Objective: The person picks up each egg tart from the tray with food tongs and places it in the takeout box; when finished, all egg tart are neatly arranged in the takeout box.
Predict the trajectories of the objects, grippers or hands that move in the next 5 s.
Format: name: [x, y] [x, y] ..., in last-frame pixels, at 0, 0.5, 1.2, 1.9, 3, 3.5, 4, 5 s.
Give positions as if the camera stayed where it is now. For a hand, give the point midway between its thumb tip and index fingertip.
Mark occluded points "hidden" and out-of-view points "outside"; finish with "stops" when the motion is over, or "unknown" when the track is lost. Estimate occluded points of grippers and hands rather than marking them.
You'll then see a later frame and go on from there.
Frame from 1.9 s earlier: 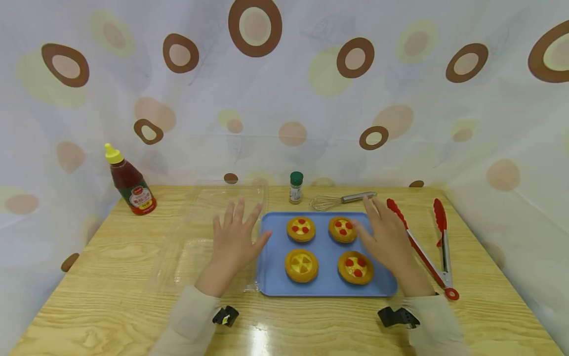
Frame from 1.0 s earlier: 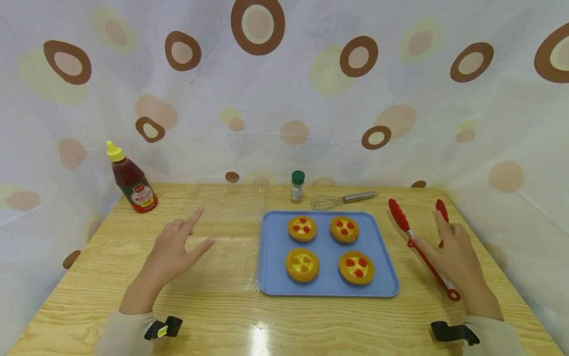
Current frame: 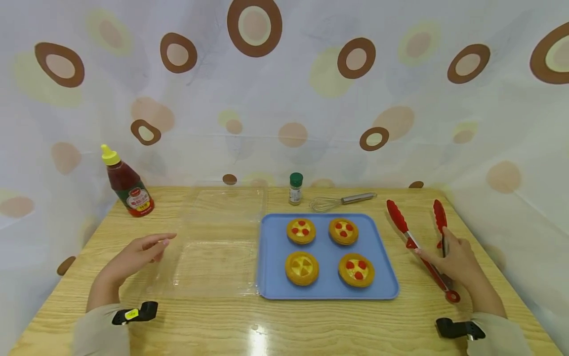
red-tipped metal food tongs: [428, 246] [427, 247] [427, 247] [437, 234] [383, 230] [356, 234] [341, 234] [337, 238]
right hand: [431, 237] [429, 240] [430, 238] [438, 229] [390, 228] [363, 233] [349, 233] [344, 237]

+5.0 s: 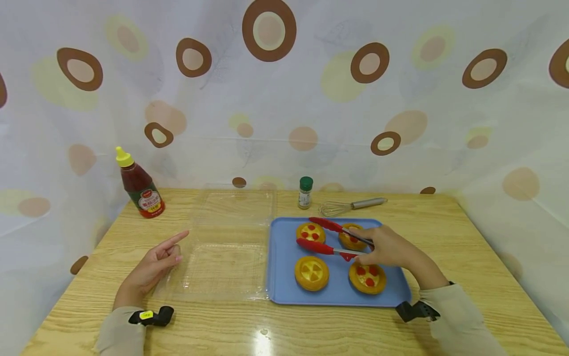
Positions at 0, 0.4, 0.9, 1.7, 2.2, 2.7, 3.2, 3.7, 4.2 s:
red-tipped metal food tongs: [348, 243] [348, 243] [348, 236] [313, 236] [276, 248] [252, 250] [245, 251] stops
egg tart with red topping: [311, 235] [311, 235] [307, 223] [268, 228] [230, 244] [210, 251] [206, 253] stops
right hand: [355, 242] [356, 243] [356, 238] [321, 237] [285, 245] [260, 247] [252, 249] stops

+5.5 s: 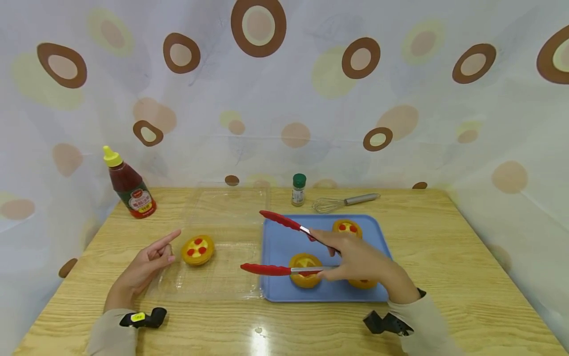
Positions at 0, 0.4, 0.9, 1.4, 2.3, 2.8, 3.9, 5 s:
red-tipped metal food tongs: [308, 251] [337, 248] [360, 245] [380, 242] [387, 240] [387, 242] [369, 235] [296, 244]
egg tart with red topping: [347, 231] [347, 231] [347, 231] [347, 231] [347, 231] [347, 233] [325, 223] [250, 244]
right hand: [317, 249] [347, 248] [369, 245] [387, 244] [394, 240] [394, 243] [379, 235] [306, 243]

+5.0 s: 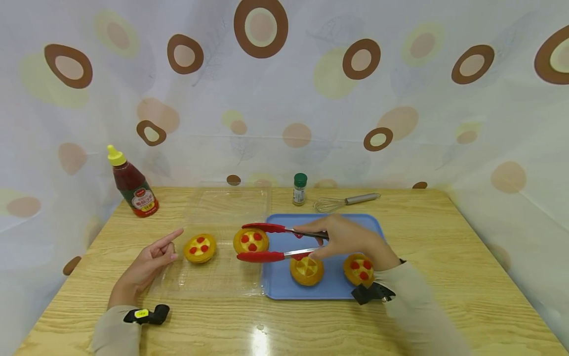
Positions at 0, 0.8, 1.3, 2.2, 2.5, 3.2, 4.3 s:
red-tipped metal food tongs: [297, 242] [273, 244] [271, 243] [271, 244] [271, 246] [280, 253] [343, 266]
egg tart with red topping: [252, 242] [234, 243] [234, 243] [235, 248] stops
right hand: [307, 241] [281, 241] [276, 240] [275, 242] [278, 242] [292, 248] [351, 261]

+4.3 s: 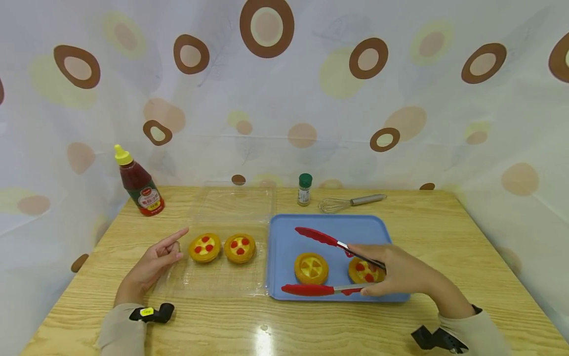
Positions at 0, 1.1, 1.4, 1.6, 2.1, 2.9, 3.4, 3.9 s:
red-tipped metal food tongs: [348, 268] [359, 272] [359, 273] [359, 273] [360, 269] [338, 252] [296, 254] [266, 259]
egg tart with yellow topping: [311, 269] [311, 269] [310, 270] [311, 270] [311, 265] [286, 249] [245, 258] [218, 267]
right hand: [356, 264] [365, 269] [365, 269] [365, 270] [367, 266] [347, 250] [306, 252] [276, 255]

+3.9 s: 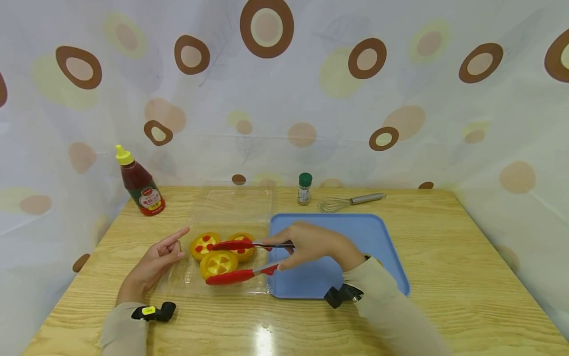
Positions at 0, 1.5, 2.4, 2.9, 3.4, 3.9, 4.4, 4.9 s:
red-tipped metal food tongs: [267, 257] [245, 261] [249, 255] [263, 258] [292, 257] [323, 256] [355, 261] [389, 271]
egg tart with yellow topping: [219, 266] [203, 270] stops
right hand: [277, 253] [255, 256] [261, 252] [275, 253] [301, 251] [333, 253] [364, 259] [397, 271]

